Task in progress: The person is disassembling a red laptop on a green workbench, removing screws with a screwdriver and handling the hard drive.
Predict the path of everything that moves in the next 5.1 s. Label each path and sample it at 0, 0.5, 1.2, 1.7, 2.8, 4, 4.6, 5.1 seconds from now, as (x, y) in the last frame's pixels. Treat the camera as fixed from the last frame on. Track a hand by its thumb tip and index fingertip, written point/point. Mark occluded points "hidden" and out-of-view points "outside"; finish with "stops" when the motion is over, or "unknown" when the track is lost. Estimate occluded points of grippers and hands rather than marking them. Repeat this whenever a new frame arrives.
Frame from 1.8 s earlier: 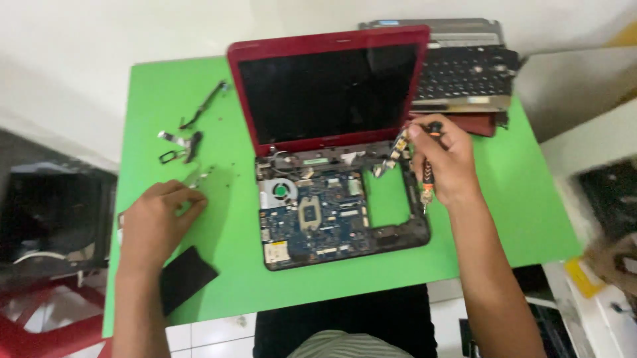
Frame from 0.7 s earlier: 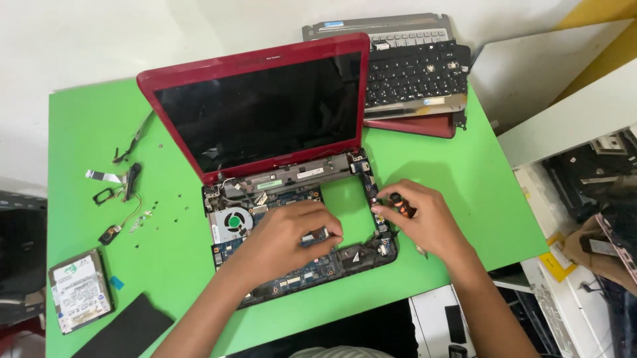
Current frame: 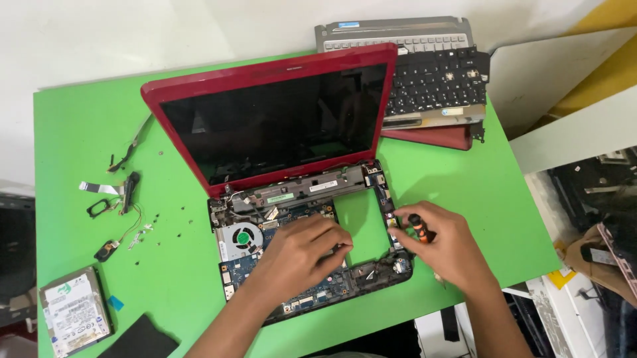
orange and black screwdriver: (424, 235) (409, 230) (432, 244) (435, 202) (427, 197) (433, 200) (427, 204) (427, 206)
small port circuit board with ribbon cable: (394, 234) (397, 237) (400, 243) (402, 248) stops
right hand: (393, 236)/(393, 214) (390, 230)/(397, 224) (399, 240)/(393, 223) (441, 173)/(439, 187) (431, 177)/(436, 187) (441, 178)/(441, 190) (425, 189)/(436, 199) (424, 192)/(435, 202)

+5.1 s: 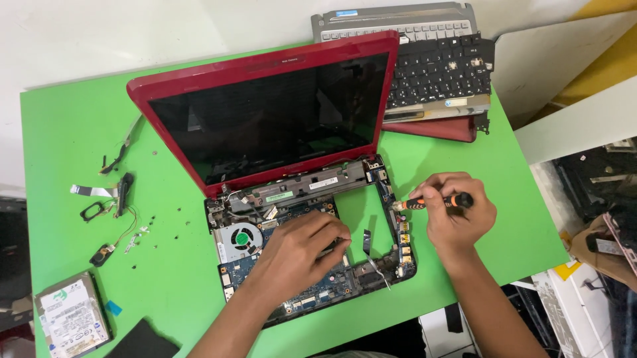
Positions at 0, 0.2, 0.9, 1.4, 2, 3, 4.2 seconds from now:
orange and black screwdriver: (430, 202) (436, 201) (431, 198) (434, 193) (446, 197) (450, 197) (416, 234)
left hand: (346, 241)/(347, 238) (344, 242)/(345, 237) (348, 241)/(348, 233) (348, 240)/(349, 233) (345, 229)/(356, 220) (371, 219)/(380, 217) (274, 230)/(274, 227)
right hand: (427, 188)/(438, 197) (444, 185)/(445, 190) (434, 183)/(442, 193) (441, 166)/(437, 180) (456, 172)/(456, 186) (469, 168)/(461, 186) (385, 230)/(397, 215)

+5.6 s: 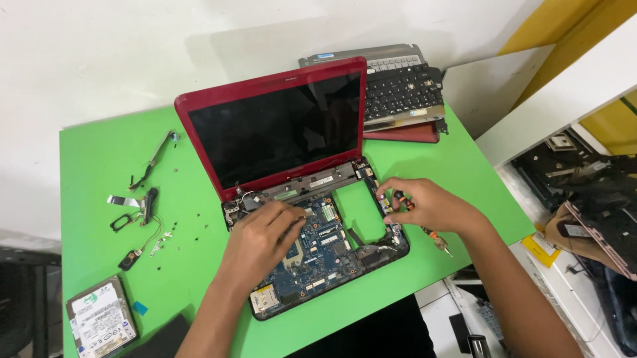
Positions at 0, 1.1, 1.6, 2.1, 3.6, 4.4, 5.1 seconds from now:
orange and black screwdriver: (418, 217) (414, 236) (427, 225) (422, 232) (427, 219) (449, 247) (392, 190)
left hand: (301, 222)/(304, 217) (293, 215)/(293, 211) (293, 214)/(291, 212) (291, 214)/(292, 211) (302, 214)/(294, 219) (349, 244)/(372, 228) (300, 204)/(305, 192)
right hand: (388, 221)/(380, 195) (395, 244)/(384, 209) (396, 241)/(383, 200) (398, 240)/(387, 196) (400, 234)/(380, 196) (402, 236)/(387, 207) (364, 167)/(358, 163)

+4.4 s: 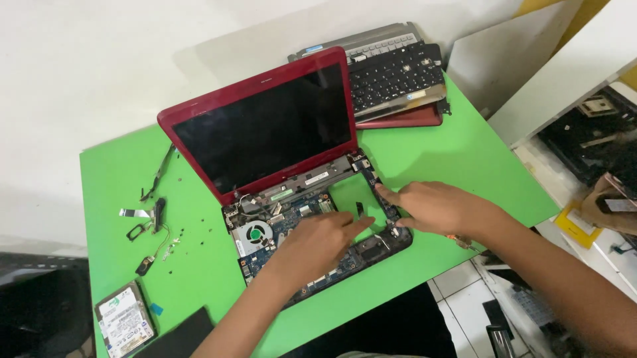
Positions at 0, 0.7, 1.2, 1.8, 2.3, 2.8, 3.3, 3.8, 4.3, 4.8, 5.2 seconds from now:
orange and black screwdriver: (452, 237) (384, 182) (325, 164) (334, 171) (326, 183) (321, 187) (325, 182) (323, 178) (324, 180) (322, 178) (322, 175)
left hand: (343, 241)/(367, 223) (287, 206)/(289, 194) (290, 204)/(288, 197) (287, 204)/(280, 196) (276, 207)/(275, 197) (274, 208)/(275, 197) (278, 209)/(279, 199) (287, 212)/(277, 194) (278, 208)/(278, 197) stops
right hand: (400, 229)/(385, 199) (353, 161)/(347, 158) (334, 142)/(331, 130) (359, 153)/(357, 148) (352, 174)/(350, 169) (344, 180)/(343, 174) (344, 172)/(344, 168) (344, 165)/(341, 164) (343, 168)/(344, 165) (338, 166)/(339, 164) (341, 161)/(342, 160)

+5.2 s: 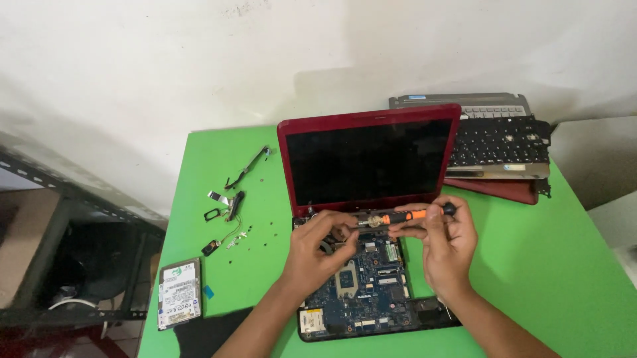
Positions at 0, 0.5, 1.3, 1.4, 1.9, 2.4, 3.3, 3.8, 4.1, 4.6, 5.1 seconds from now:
orange and black screwdriver: (405, 216) (407, 217) (398, 223) (397, 224) (397, 223) (398, 224) (403, 227) (409, 223) (408, 225) (414, 222) (422, 212)
left hand: (357, 235)/(357, 225) (362, 251)/(364, 230) (365, 255)/(361, 235) (363, 255)/(363, 234) (363, 254)/(363, 235) (361, 249)/(363, 233) (362, 256)/(365, 250) (368, 253)/(367, 250) (368, 250)/(368, 248) (366, 246)/(366, 243) (365, 243)/(366, 246)
right hand: (430, 208)/(429, 208) (425, 209)/(423, 186) (412, 213)/(407, 191) (411, 214)/(407, 193) (411, 214)/(405, 195) (414, 214)/(409, 193) (424, 208)/(417, 189) (435, 204)/(427, 187) (434, 208)/(428, 191) (448, 208)/(442, 191) (441, 193)/(431, 188)

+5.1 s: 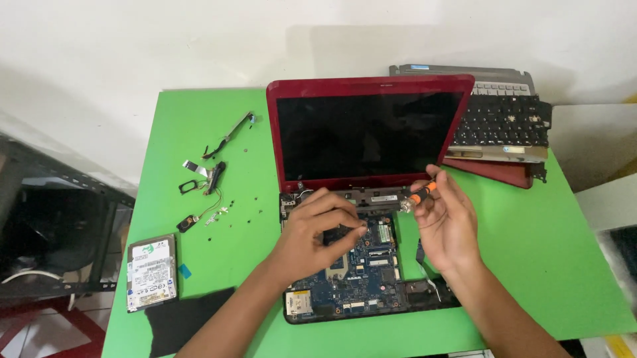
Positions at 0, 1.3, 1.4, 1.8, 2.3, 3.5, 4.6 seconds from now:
orange and black screwdriver: (421, 194) (413, 214) (411, 214) (413, 211) (412, 210) (396, 224) (387, 230)
left hand: (364, 227)/(364, 231) (362, 227)/(355, 231) (363, 227)/(359, 230) (363, 227)/(363, 223) (367, 225)/(368, 225) (360, 219)/(355, 221) (370, 244)/(377, 230)
right hand: (443, 176)/(432, 170) (438, 212)/(442, 199) (437, 211)/(441, 199) (439, 204)/(441, 189) (437, 205)/(438, 189) (401, 215)/(396, 196) (386, 229)/(375, 207)

